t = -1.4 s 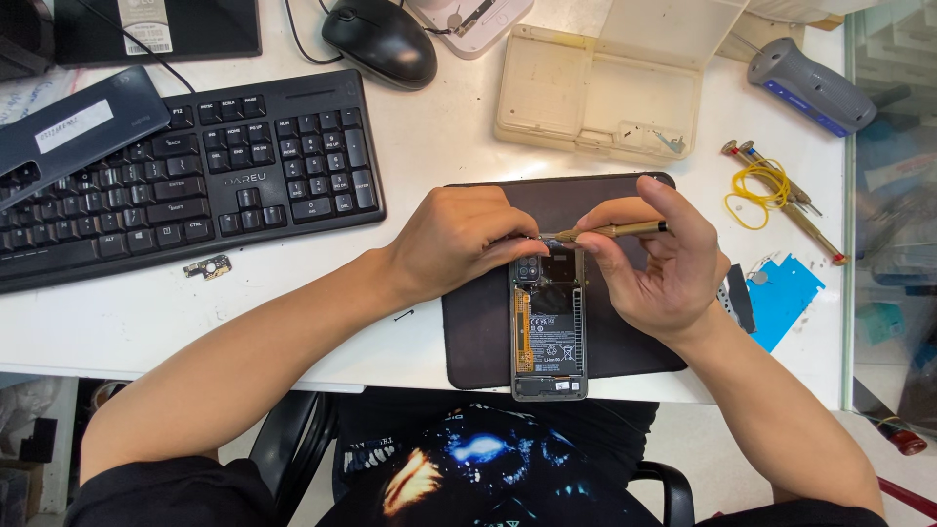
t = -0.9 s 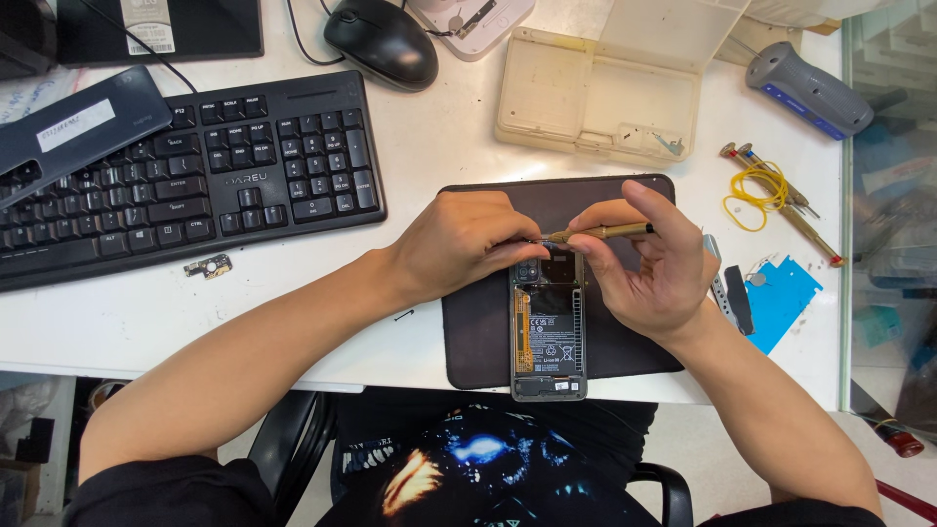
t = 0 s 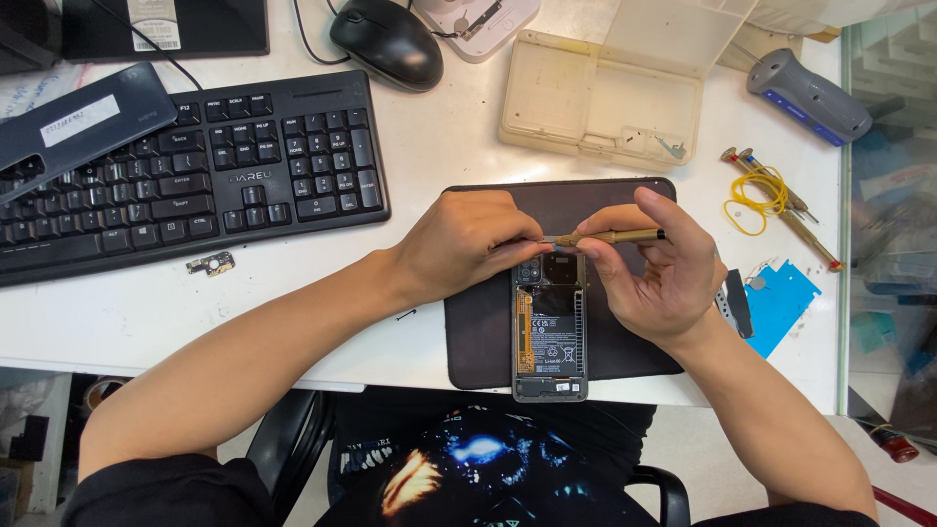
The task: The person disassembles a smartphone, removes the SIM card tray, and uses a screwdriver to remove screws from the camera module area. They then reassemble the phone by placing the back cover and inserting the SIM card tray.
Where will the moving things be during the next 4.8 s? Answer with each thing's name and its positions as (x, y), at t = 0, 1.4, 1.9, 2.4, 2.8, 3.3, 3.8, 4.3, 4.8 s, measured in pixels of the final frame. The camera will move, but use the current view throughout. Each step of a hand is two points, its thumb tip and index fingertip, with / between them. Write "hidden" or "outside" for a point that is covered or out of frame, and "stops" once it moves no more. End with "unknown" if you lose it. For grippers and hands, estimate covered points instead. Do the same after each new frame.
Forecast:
gold precision screwdriver: (609, 237) (614, 230) (612, 226) hidden hidden hidden hidden hidden (632, 189)
left hand: (544, 256)/(534, 244) (528, 211)/(522, 204) (529, 216)/(521, 209) (530, 217)/(522, 212) (528, 218)/(520, 212) (524, 222)/(522, 209) (524, 216)/(523, 202) (520, 224)/(522, 213) (497, 214)/(513, 177)
right hand: (587, 243)/(644, 190) (589, 230)/(616, 184) (586, 229)/(615, 183) (597, 251)/(579, 231) (593, 256)/(580, 242) (582, 246)/(570, 222) (573, 245)/(574, 227) (579, 239)/(560, 200) (612, 190)/(649, 124)

